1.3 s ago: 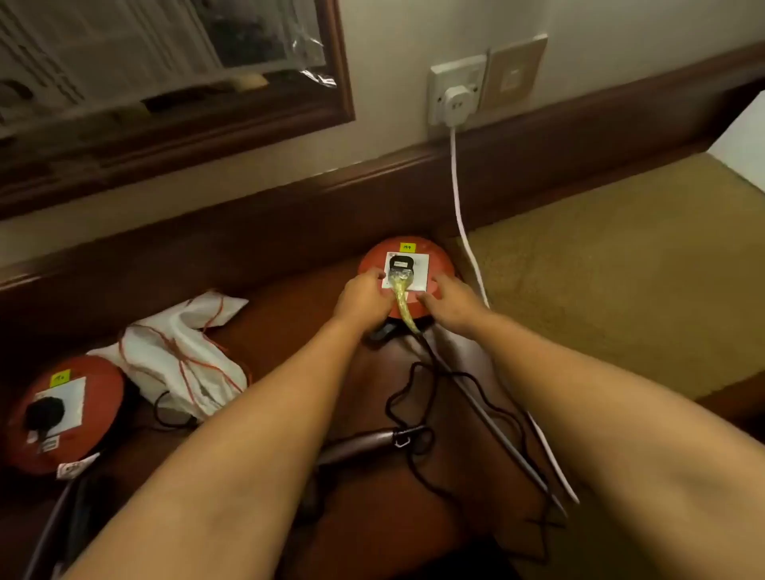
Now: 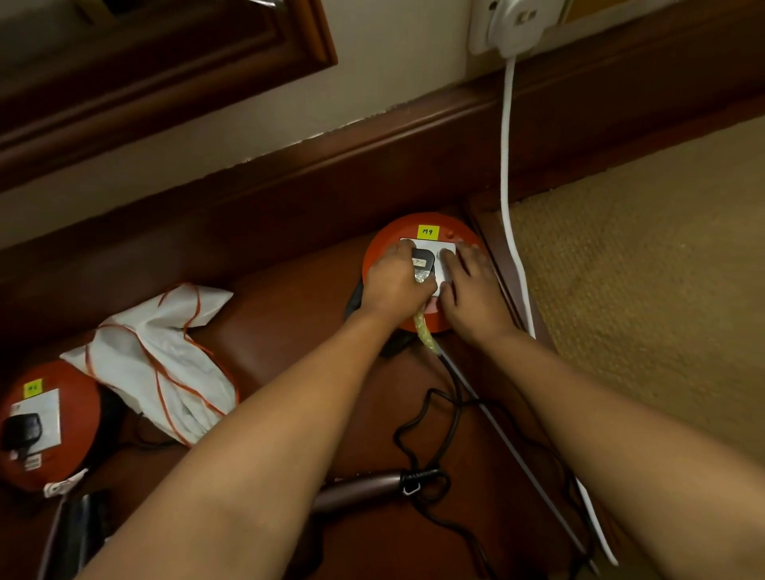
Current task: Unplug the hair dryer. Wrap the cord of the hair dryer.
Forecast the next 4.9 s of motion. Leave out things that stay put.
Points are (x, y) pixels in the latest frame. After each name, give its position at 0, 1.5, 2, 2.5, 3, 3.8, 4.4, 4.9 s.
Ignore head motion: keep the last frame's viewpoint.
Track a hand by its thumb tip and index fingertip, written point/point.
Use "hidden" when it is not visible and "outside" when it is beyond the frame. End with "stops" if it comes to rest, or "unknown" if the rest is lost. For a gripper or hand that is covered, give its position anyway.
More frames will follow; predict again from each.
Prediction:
rose-brown hair dryer: (332, 496) (332, 496) (332, 496) (271, 525) (129, 574) outside outside outside
black dryer cord with yellow-taped plug: (422, 265) (419, 273) (439, 344) (461, 392) (387, 385) outside outside outside
left hand: (429, 277)/(412, 243) (398, 300)/(389, 254) (389, 463)/(379, 423) (367, 530)/(363, 487) (268, 520)/(256, 491) (134, 479)/(124, 433) outside outside
right hand: (446, 283)/(447, 251) (405, 282)/(428, 245) (424, 365)/(439, 316) (444, 416)/(465, 360) (376, 403)/(386, 357) (164, 579)/outside outside (86, 553)/outside

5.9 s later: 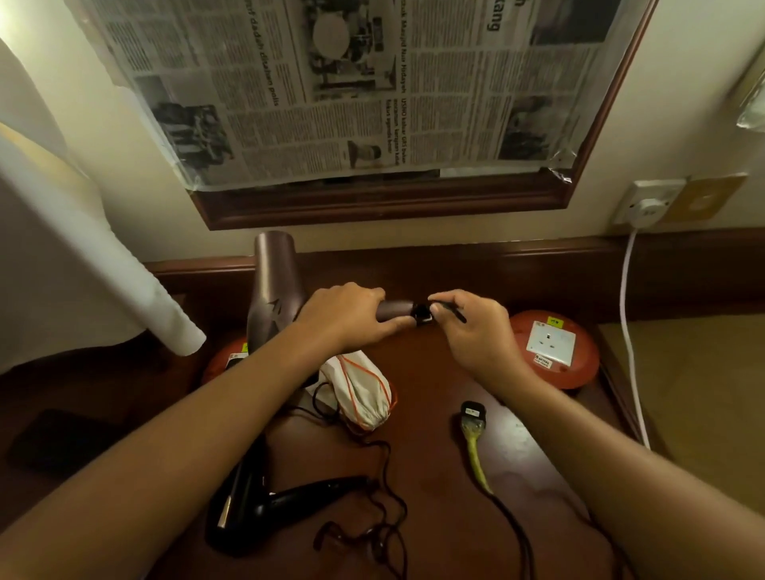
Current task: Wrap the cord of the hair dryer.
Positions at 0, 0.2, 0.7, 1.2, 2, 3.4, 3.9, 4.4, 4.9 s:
rose-brown hair dryer: (277, 309) (268, 308) (266, 316) (264, 300) (270, 310) (285, 345) (292, 338) (283, 326) (261, 311)
black dryer cord with yellow-taped plug: (473, 419) (474, 423) (475, 437) (480, 430) (481, 427) (483, 463) (487, 481) (483, 433) (481, 435)
left hand: (415, 319)/(376, 313) (406, 311)/(369, 306) (406, 317)/(370, 309) (406, 324)/(370, 312) (404, 347)/(371, 330) (430, 330)/(388, 333) (437, 349)/(396, 347) (428, 365)/(387, 354) (415, 364)/(377, 344)
right hand: (437, 303)/(431, 294) (449, 323)/(437, 302) (446, 354)/(425, 353) (447, 349)/(453, 378) (457, 282)/(454, 285) (453, 373)/(438, 382) (440, 386)/(423, 398) (455, 328)/(444, 336) (454, 284)/(447, 285)

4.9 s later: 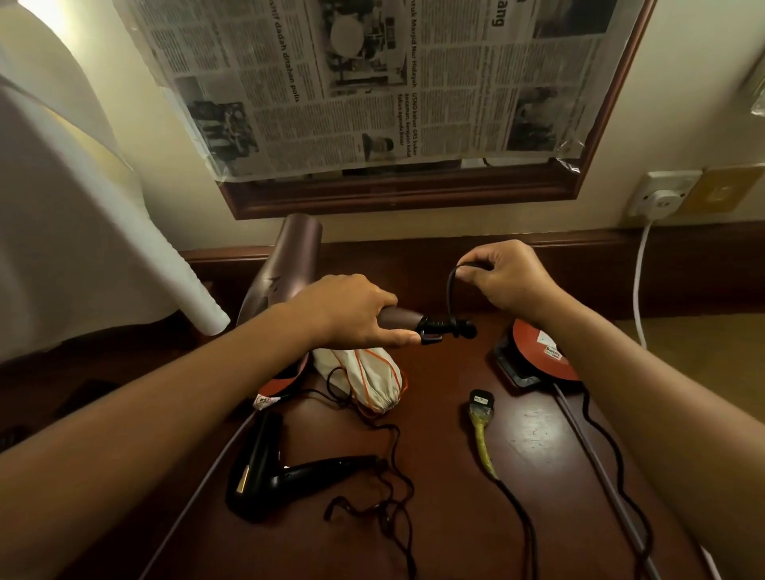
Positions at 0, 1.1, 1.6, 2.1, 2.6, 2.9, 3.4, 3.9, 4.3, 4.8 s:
left hand: (418, 336)/(385, 320) (417, 297)/(375, 301) (413, 298)/(373, 307) (424, 306)/(385, 306) (423, 323)/(381, 313) (423, 325)/(381, 316) (418, 300)/(375, 302) (427, 292)/(386, 297) (424, 286)/(386, 297) (435, 331)/(398, 321)
right hand: (458, 265)/(452, 266) (464, 339)/(445, 314) (450, 331)/(449, 357) (458, 307)/(456, 334) (454, 268)/(457, 265) (442, 266)/(438, 262) (451, 305)/(441, 286) (457, 346)/(444, 360) (469, 337)/(448, 340) (470, 306)/(458, 312)

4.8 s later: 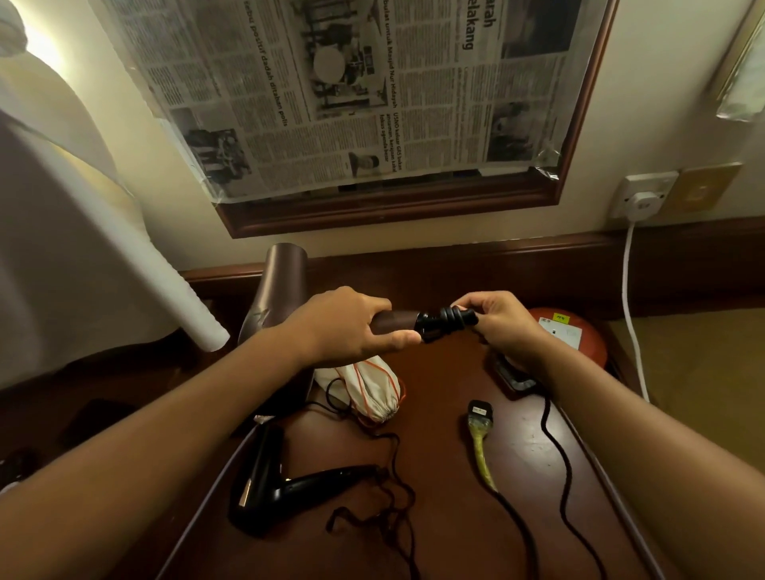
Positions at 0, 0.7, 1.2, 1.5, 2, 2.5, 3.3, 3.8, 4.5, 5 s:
rose-brown hair dryer: (276, 306) (278, 313) (269, 301) (272, 304) (275, 305) (282, 310) (280, 316) (279, 307) (281, 309) (295, 312)
black dryer cord with yellow-taped plug: (479, 419) (439, 393) (440, 388) (444, 390) (442, 391) (442, 391) (419, 387) stops
left hand: (419, 336)/(386, 329) (406, 346)/(391, 325) (400, 307)/(377, 291) (409, 315)/(381, 302) (419, 314)/(387, 313) (416, 357)/(395, 344) (409, 342)/(393, 320) (414, 316)/(388, 298) (424, 316)/(394, 313) (425, 354)/(408, 344)
right hand: (456, 312)/(445, 318) (434, 286)/(430, 286) (452, 325)/(434, 288) (446, 351)/(426, 344) (440, 339)/(449, 384) (449, 339)/(444, 345) (439, 300)/(439, 310) (444, 342)/(440, 338) (454, 344)/(446, 374) (446, 333)/(450, 353)

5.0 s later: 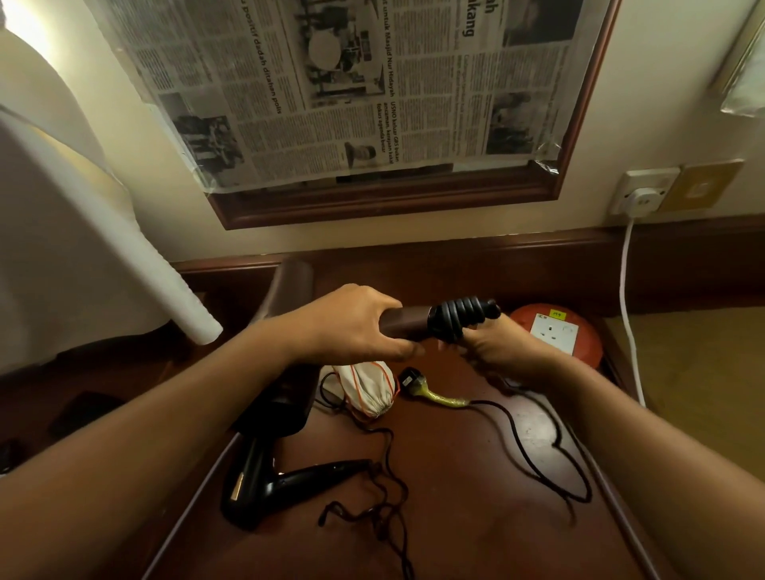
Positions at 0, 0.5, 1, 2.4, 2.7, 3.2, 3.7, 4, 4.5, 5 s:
rose-brown hair dryer: (286, 306) (277, 310) (285, 316) (283, 292) (296, 309) (317, 342) (338, 333) (360, 323) (384, 349) (401, 338)
black dryer cord with yellow-taped plug: (414, 383) (409, 377) (406, 373) (424, 349) (508, 357) (537, 341) (550, 327) (559, 320) (575, 338) (587, 363)
left hand: (419, 350)/(402, 340) (416, 356)/(398, 332) (413, 332)/(396, 318) (420, 341)/(403, 329) (424, 353)/(408, 333) (432, 373)/(412, 359) (441, 356)/(431, 342) (346, 272)/(329, 259) (376, 319)/(368, 316) (393, 310)/(370, 300)
right hand: (441, 329)/(445, 349) (432, 298)/(443, 298) (444, 325)/(430, 318) (456, 311)/(461, 315) (436, 296)/(448, 302) (440, 379)/(453, 337) (460, 356)/(471, 323) (471, 330)/(488, 306) (491, 353)/(499, 326) (514, 352)/(518, 324)

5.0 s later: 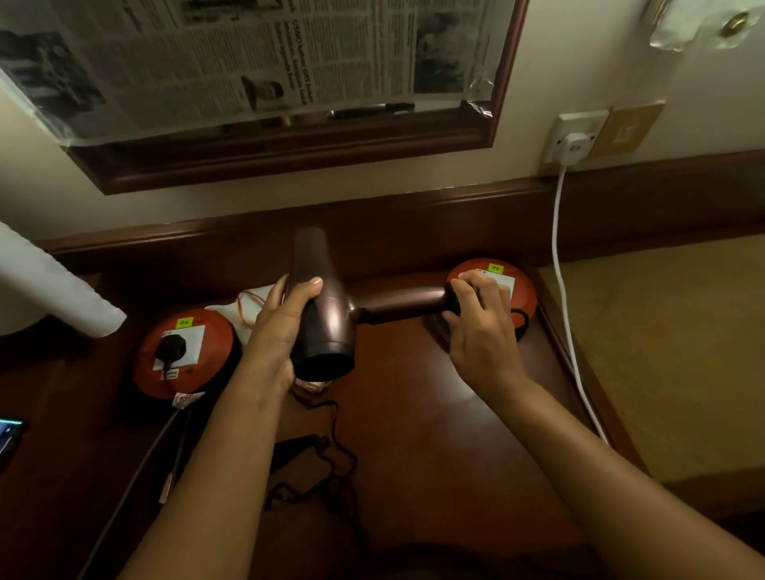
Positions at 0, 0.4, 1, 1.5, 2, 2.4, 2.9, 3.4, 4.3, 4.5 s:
rose-brown hair dryer: (331, 311) (347, 301) (366, 293) (395, 289) (400, 289) (400, 280) (392, 277) (384, 270) stops
black dryer cord with yellow-taped plug: (522, 321) (524, 357) (427, 398) (477, 397) (475, 404) (469, 403) (481, 361) (456, 344) (435, 328) (432, 329)
left hand: (319, 281)/(295, 270) (342, 270)/(314, 257) (360, 267)/(342, 259) (389, 261)/(377, 257) (398, 260)/(396, 281) (399, 251)/(390, 262) (392, 251)/(389, 271) (387, 242)/(383, 259) (377, 244)/(364, 232) (374, 247)/(363, 235)
right hand: (452, 316)/(455, 285) (469, 314)/(469, 290) (478, 326)/(461, 341) (505, 347)/(487, 358) (508, 323)/(487, 361) (501, 337)/(487, 362) (502, 320)/(498, 359) (534, 324)/(518, 316) (518, 295)/(497, 295) (512, 312)/(500, 289)

